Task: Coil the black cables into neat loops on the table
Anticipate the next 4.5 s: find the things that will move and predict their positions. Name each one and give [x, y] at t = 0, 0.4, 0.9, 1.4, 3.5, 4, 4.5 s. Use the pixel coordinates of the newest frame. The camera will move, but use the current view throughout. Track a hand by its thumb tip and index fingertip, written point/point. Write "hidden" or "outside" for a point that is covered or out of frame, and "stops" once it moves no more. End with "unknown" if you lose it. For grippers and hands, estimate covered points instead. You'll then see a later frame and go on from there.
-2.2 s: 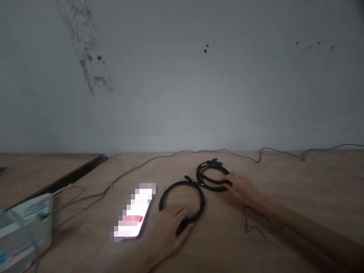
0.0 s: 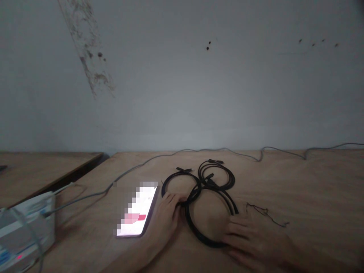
coiled black cable: [214, 209] [214, 215] [215, 227] [217, 246] [216, 244] [217, 239] [218, 243]
left hand: [177, 206]/[186, 203] [187, 208]/[189, 201] [190, 214]/[192, 197] [192, 212]/[193, 207] [197, 228]/[201, 203] [198, 227]/[201, 201] [200, 230]/[205, 206]

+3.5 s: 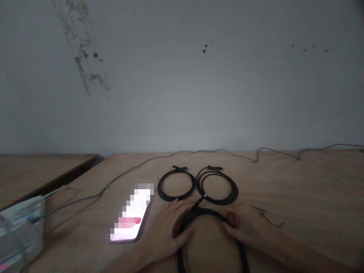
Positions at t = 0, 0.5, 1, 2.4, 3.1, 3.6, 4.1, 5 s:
coiled black cable: [212, 246] [213, 242] [213, 246] [209, 239] stops
thin black twist tie: [266, 216] [266, 216] [266, 216] hidden [253, 211] [245, 208] [248, 203] [250, 193]
left hand: [193, 231]/[197, 205] [194, 230]/[197, 203] [196, 233]/[201, 208] [188, 221]/[195, 205] [189, 220]/[196, 205] stops
right hand: [225, 220]/[228, 225] [224, 215]/[224, 216] [226, 220]/[224, 221] [232, 205]/[224, 203] [252, 210]/[244, 210] [245, 201]/[240, 207] [246, 197]/[240, 201] [251, 188]/[252, 189]

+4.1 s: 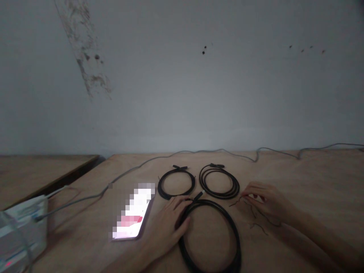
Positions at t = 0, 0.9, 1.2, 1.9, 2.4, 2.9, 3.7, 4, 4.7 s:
thin black twist tie: [246, 199] [248, 190] [238, 195] [230, 211] [233, 205] [231, 204] [230, 209] [232, 209] [226, 210]
right hand: [245, 195]/[240, 199] [249, 186]/[251, 187] [236, 192]/[238, 195] [230, 208]/[231, 209] [234, 202]/[234, 205] [236, 205]/[232, 206] [230, 209]/[234, 212] [230, 209]/[237, 212] [228, 207]/[222, 207]

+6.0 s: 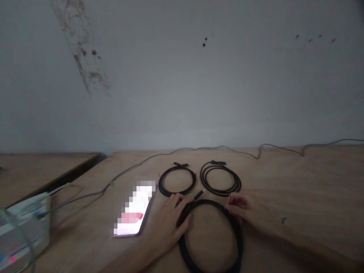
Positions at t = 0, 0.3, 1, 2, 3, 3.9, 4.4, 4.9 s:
left hand: [190, 217]/[196, 202] [191, 216]/[196, 202] [190, 217]/[196, 202] [191, 216]/[197, 202] [197, 210]/[202, 197] [198, 212]/[204, 203] stops
right hand: [223, 204]/[228, 210] [221, 211]/[227, 214] [226, 205]/[225, 212] [231, 210]/[225, 204] [230, 212]/[222, 213] [224, 205]/[227, 209] unknown

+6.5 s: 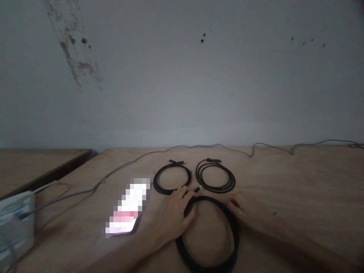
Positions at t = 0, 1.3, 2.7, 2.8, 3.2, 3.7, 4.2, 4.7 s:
thin black twist tie: hidden [225, 205] [227, 205] [227, 205] [227, 206] [225, 202] [223, 201] [193, 195]
thin black twist tie: [274, 214] hidden hidden hidden hidden hidden [241, 198] [244, 203]
left hand: [194, 208]/[200, 199] [194, 209]/[199, 200] [194, 210]/[200, 200] [194, 210]/[200, 200] [194, 209]/[199, 200] [191, 205]/[196, 198] [187, 201]/[188, 194] [186, 209]/[177, 216]

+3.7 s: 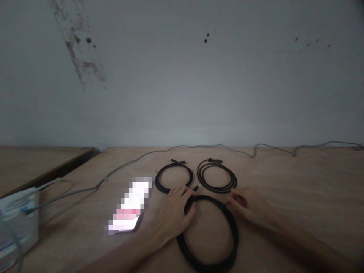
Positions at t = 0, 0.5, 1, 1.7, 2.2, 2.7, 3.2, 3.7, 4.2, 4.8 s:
coiled black cable: [208, 234] [204, 235] [212, 234] [207, 227] stops
thin black twist tie: [226, 202] [224, 201] [195, 194] [182, 198] hidden hidden hidden hidden hidden hidden
thin black twist tie: hidden [242, 199] [246, 203] [246, 205] [248, 209] [245, 205] [236, 205] [235, 200] [235, 209] [231, 202]
left hand: [193, 204]/[198, 198] [189, 200]/[190, 193] [188, 208]/[178, 215] [183, 218]/[179, 218] [187, 203]/[188, 205] [189, 207]/[191, 206] [188, 207]/[191, 207] [188, 206]/[192, 206] [189, 206]/[192, 207] [189, 205]/[194, 201]
right hand: [227, 197]/[236, 208] [233, 187]/[239, 199] [236, 184]/[244, 197] [236, 188]/[245, 199] [241, 199]/[249, 203] [239, 200]/[241, 202] [230, 194]/[236, 199] [230, 202]/[229, 203] [234, 215]/[241, 218] [229, 207]/[238, 208]

